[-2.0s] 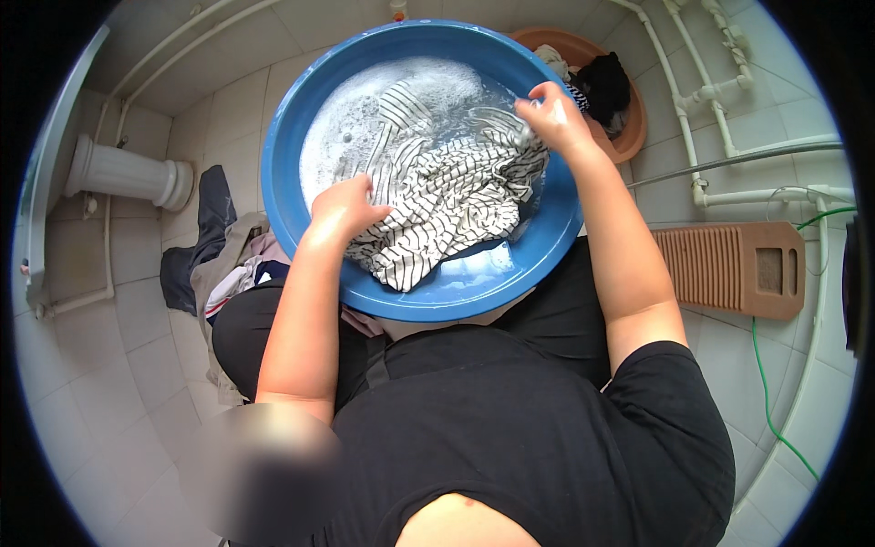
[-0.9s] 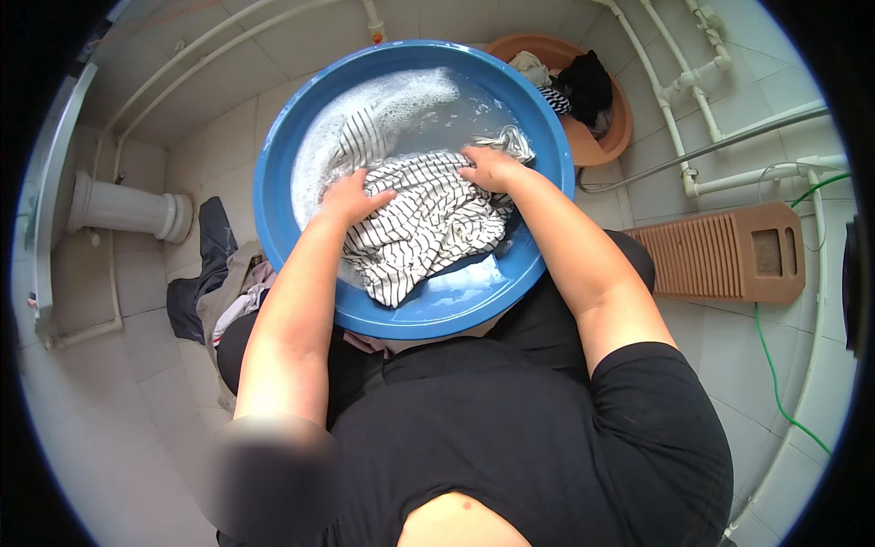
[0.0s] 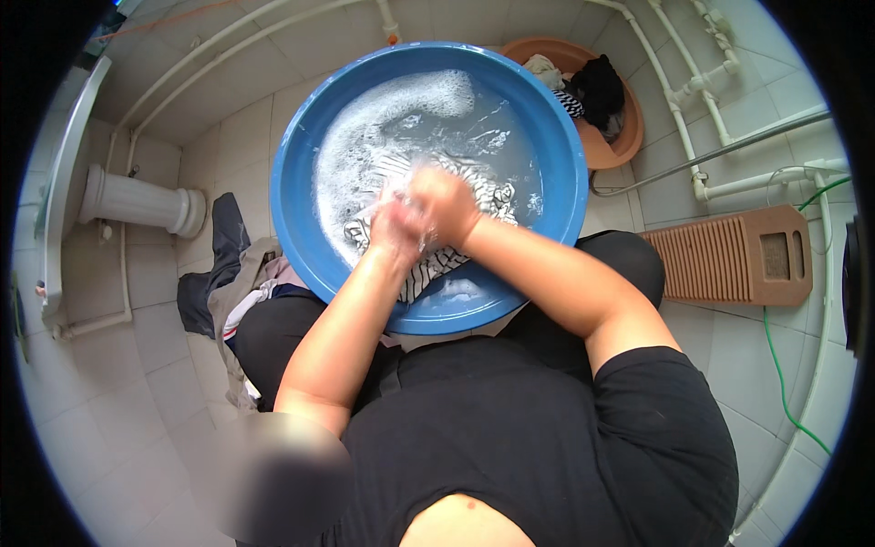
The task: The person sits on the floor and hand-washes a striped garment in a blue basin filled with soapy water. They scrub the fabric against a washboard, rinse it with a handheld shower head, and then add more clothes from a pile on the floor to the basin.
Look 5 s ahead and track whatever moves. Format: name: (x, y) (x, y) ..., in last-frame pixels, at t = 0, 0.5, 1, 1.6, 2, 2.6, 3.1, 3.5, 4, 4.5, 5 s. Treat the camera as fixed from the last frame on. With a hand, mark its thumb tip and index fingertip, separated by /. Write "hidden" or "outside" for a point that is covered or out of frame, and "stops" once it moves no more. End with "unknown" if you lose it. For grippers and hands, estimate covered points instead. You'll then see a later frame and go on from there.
black-and-white striped garment: (427, 246) (431, 245) (436, 211) (442, 212) (432, 200) (436, 221) (441, 215) (451, 203) (434, 253) (435, 231) (426, 225)
left hand: (395, 176)/(421, 173) (395, 177)/(413, 179) (363, 162)/(390, 155) (386, 173)/(390, 159) (391, 163)/(410, 159) (403, 165)/(430, 165) (388, 169)/(395, 161) (388, 168)/(410, 168) (393, 170)/(416, 175) (409, 185)/(385, 170) (354, 165)/(364, 158)
right hand: (400, 198)/(418, 198) (406, 183)/(418, 192) (456, 141)/(455, 141) (468, 160)/(482, 153) (384, 261)/(386, 240) (439, 155)/(450, 143) (458, 162)/(469, 150) (382, 260)/(386, 237) (400, 194)/(410, 187) (464, 184)/(479, 172) (419, 189)/(427, 181)

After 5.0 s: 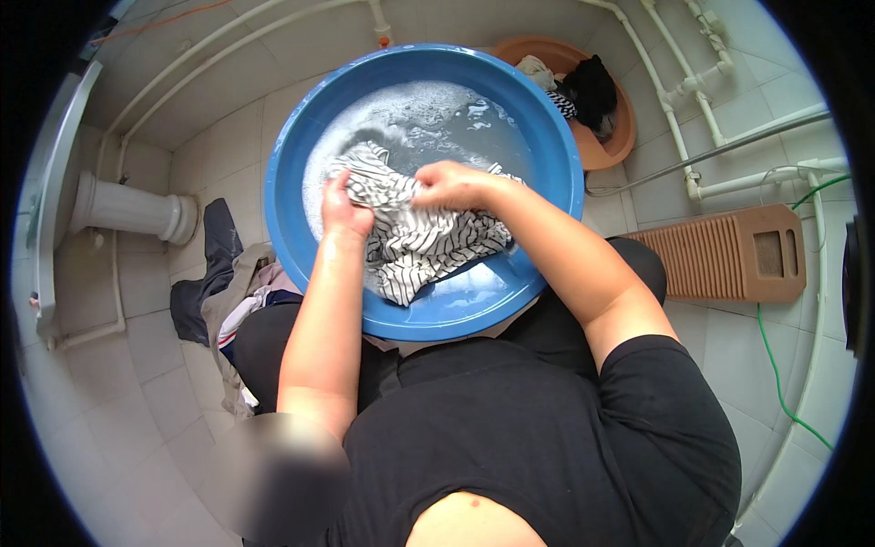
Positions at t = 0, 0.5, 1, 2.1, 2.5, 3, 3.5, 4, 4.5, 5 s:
black-and-white striped garment: (424, 230) (432, 230) (433, 236) (427, 237) (429, 235) (415, 225) (423, 231) (435, 241) (435, 219) (439, 197)
left hand: (350, 169)/(361, 162) (369, 169)/(369, 162) (384, 168)/(405, 168) (358, 167)/(377, 163) (375, 168)/(391, 168) (322, 154)/(316, 145) (381, 187)/(378, 156) (411, 222)/(406, 206) (371, 164)/(395, 158) (388, 161)/(404, 164)
right hand: (417, 193)/(425, 186) (403, 165)/(403, 157) (389, 169)/(400, 174) (376, 181)/(376, 165) (381, 161)/(396, 167) (432, 163)/(440, 148) (482, 213)/(494, 203) (484, 224)/(467, 189) (456, 165)/(474, 156) (375, 242)/(384, 233)

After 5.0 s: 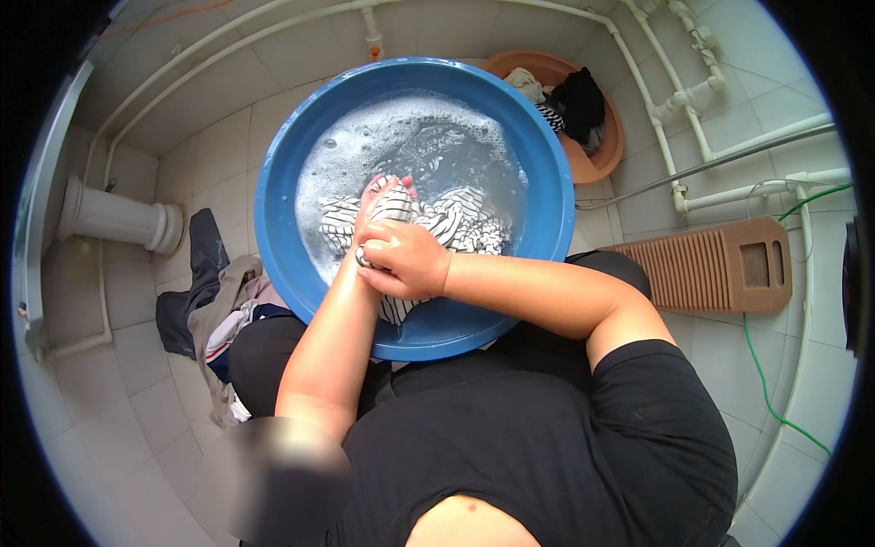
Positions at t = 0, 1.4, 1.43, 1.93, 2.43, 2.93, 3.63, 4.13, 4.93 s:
black-and-white striped garment: (431, 216) (424, 219) (424, 219) (421, 272) (426, 238) (428, 243) (421, 251) (430, 237) (414, 288)
left hand: (378, 178)/(394, 180) (371, 181)/(394, 182) (371, 181)/(392, 184) (381, 195)/(399, 196) (393, 203)/(379, 202) (427, 224)/(419, 206) (395, 178)/(414, 181) (407, 187)/(421, 183) (376, 186)/(394, 182)
right hand: (367, 263)/(376, 253) (377, 279)/(374, 261) (375, 290)/(373, 273) (379, 229)/(386, 219) (437, 187)/(452, 163) (450, 185)/(459, 172) (402, 179)/(414, 187) (430, 139)/(446, 136) (368, 264)/(381, 245)

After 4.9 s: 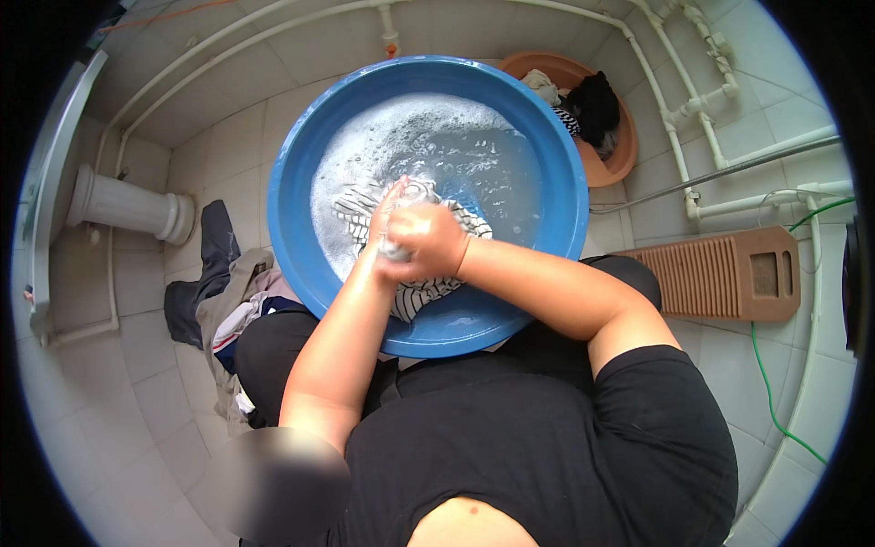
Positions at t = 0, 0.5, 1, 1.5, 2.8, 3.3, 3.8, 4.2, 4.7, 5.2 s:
black-and-white striped garment: (427, 284) (431, 250) (433, 229) (419, 286) (418, 206) (414, 201) (415, 217) (431, 205) (431, 257) (434, 216)
left hand: (392, 183)/(409, 179) (381, 178)/(425, 178) (391, 183)/(371, 180) (388, 185)/(412, 180) (374, 171)/(408, 178) (377, 183)/(409, 198) (370, 166)/(339, 163) (403, 178)/(401, 183) (394, 185)/(419, 179) (395, 179)/(426, 176)
right hand: (382, 258)/(395, 241) (409, 184)/(424, 179) (456, 177)/(467, 163) (380, 254)/(388, 244) (382, 262)/(376, 241) (385, 243)/(393, 237) (459, 161)/(483, 147) (462, 179)/(463, 164) (400, 198)/(414, 201) (455, 153)/(468, 165)

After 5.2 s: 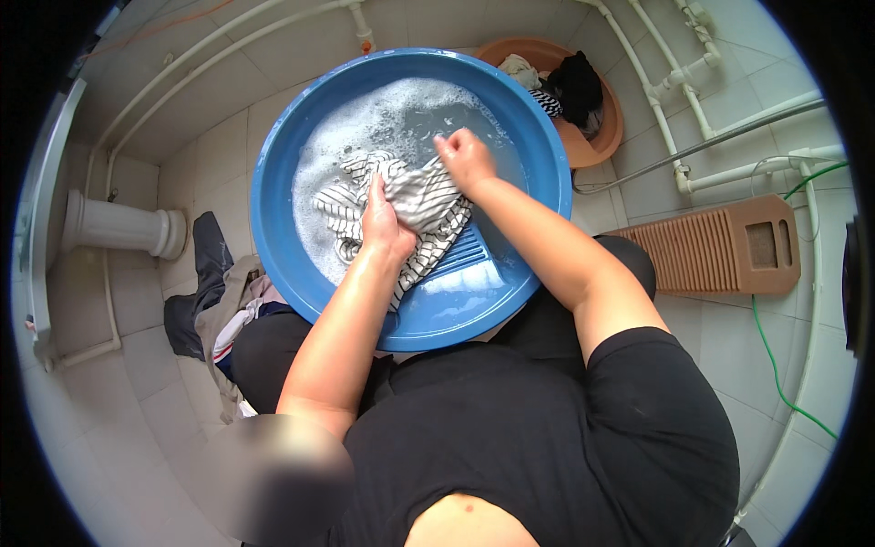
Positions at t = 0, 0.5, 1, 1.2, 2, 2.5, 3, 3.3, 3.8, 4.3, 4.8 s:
black-and-white striped garment: (417, 208) (417, 226) (411, 223) (392, 190) (411, 189) (393, 211) (396, 200) (395, 197) (382, 211) (428, 240) (417, 225)
left hand: (374, 175)/(406, 169) (369, 169)/(385, 169) (384, 178)/(410, 173) (362, 211)/(369, 188) (400, 265)/(404, 228) (339, 233)/(345, 228) (397, 196)/(372, 168) (391, 182)/(376, 199) (377, 182)/(370, 176) (421, 218)/(409, 204) (398, 197)/(391, 193)
right hand: (433, 143)/(449, 154) (409, 168)/(412, 162) (394, 174)/(407, 183) (350, 254)/(369, 254) (483, 204)/(466, 188) (428, 167)/(434, 159) (408, 185)/(413, 147) (397, 169)/(415, 150) (397, 148)/(398, 154) (439, 216)/(443, 201) (417, 186)/(429, 170)

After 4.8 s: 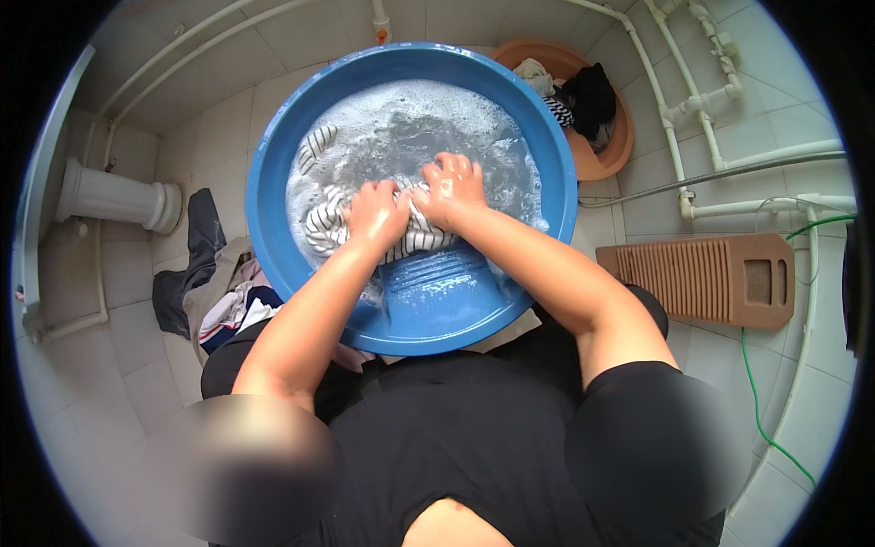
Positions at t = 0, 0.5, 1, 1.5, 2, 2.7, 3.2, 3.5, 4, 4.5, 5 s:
black-and-white striped garment: (414, 226) (410, 233) (398, 228) (395, 219) (369, 205) (404, 170) (400, 182) (421, 193) (424, 195) (451, 207) (427, 237)
left hand: (398, 195)/(391, 190) (400, 194)/(391, 198) (395, 185)/(385, 189) (394, 179)/(386, 183) (351, 254)/(344, 198) (424, 223)/(412, 175) (370, 217)/(356, 188) (352, 180)/(347, 155) (391, 187)/(389, 157) (416, 221)/(407, 228) (404, 215)/(398, 219)
right hand: (418, 187)/(432, 170) (410, 191)/(423, 182) (412, 187)/(422, 186) (405, 189)/(416, 188) (391, 200)/(398, 178) (429, 186)/(423, 153) (456, 145)/(468, 145) (453, 160)/(471, 178) (441, 127)/(416, 163) (425, 260)/(426, 237) (419, 226)/(425, 205)

